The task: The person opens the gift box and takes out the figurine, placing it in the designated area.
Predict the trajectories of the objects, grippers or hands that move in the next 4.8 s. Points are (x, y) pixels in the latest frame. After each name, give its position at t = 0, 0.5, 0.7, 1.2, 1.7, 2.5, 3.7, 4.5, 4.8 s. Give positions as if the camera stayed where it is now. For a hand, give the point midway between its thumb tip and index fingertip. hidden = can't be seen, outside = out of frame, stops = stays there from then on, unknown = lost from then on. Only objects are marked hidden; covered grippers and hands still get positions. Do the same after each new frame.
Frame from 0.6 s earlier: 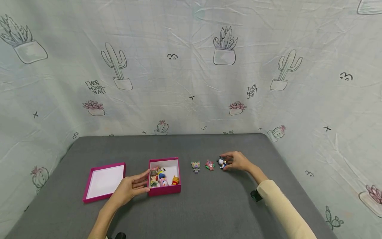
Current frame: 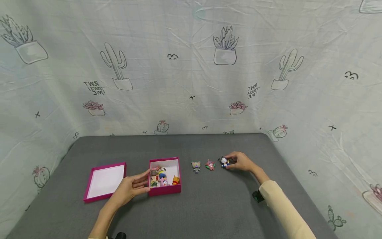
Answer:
right hand: (224, 164) (226, 165) (226, 165) (225, 165) (218, 158) (183, 180) (174, 179) (164, 176) (163, 178)

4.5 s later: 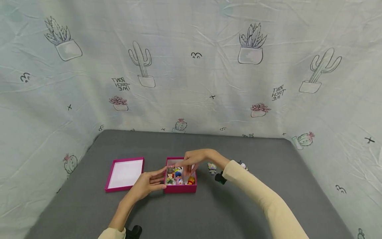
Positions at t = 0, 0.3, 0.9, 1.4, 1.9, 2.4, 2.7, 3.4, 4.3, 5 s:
Winnie the Pooh figurine: (191, 181) (191, 180) (187, 178) (186, 178) (186, 178) (186, 178) (187, 178) (187, 177) (187, 175) (189, 168)
right hand: (179, 173) (178, 175) (177, 171) (187, 167) (190, 176) (186, 181) (186, 179) (183, 181) (183, 178) (186, 170)

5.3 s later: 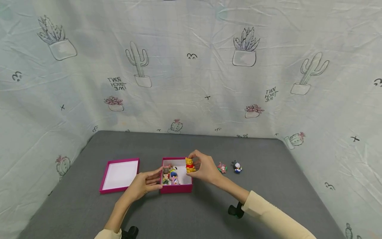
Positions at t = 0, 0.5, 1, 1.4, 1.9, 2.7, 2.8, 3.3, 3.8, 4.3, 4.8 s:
Winnie the Pooh figurine: (190, 165) (207, 164) (232, 161) (245, 163) (250, 165) stops
right hand: (185, 168) (202, 166) (227, 163) (241, 165) (247, 166) (247, 168) (247, 168) (247, 168) (246, 167) (247, 166) (254, 160)

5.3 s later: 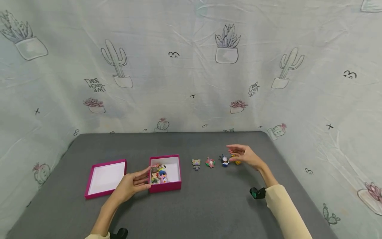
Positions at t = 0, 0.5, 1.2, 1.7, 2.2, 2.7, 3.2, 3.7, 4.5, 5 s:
pink-headed figurine in blue and white: (164, 179) (164, 179) (164, 179) (164, 179) (166, 180) (168, 180) (174, 168) (179, 160) (195, 169) (201, 184)
right hand: (228, 155) (195, 165) (168, 179) (164, 183) (165, 183) (166, 182) (171, 172) (171, 162) (188, 173) (195, 188)

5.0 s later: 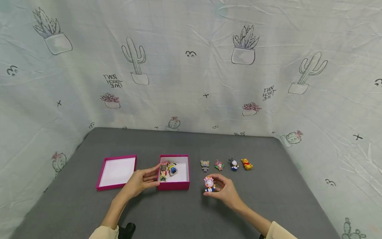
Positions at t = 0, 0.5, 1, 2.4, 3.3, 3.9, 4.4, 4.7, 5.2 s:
right hand: (204, 187) (205, 187) (204, 184) (204, 185) (182, 161) (171, 168) stops

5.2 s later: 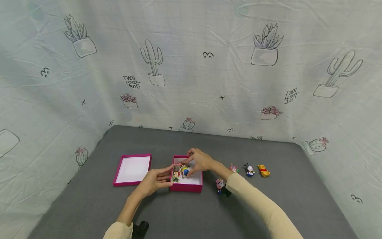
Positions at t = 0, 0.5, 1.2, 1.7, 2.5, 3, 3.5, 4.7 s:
yellow and blue figurine: (185, 171) (185, 171) (187, 172) (188, 171) (190, 165) (193, 163) (205, 172) (238, 198)
right hand: (182, 171) (183, 172) (184, 172) (184, 172) (186, 165) (190, 164) (203, 172) (236, 197)

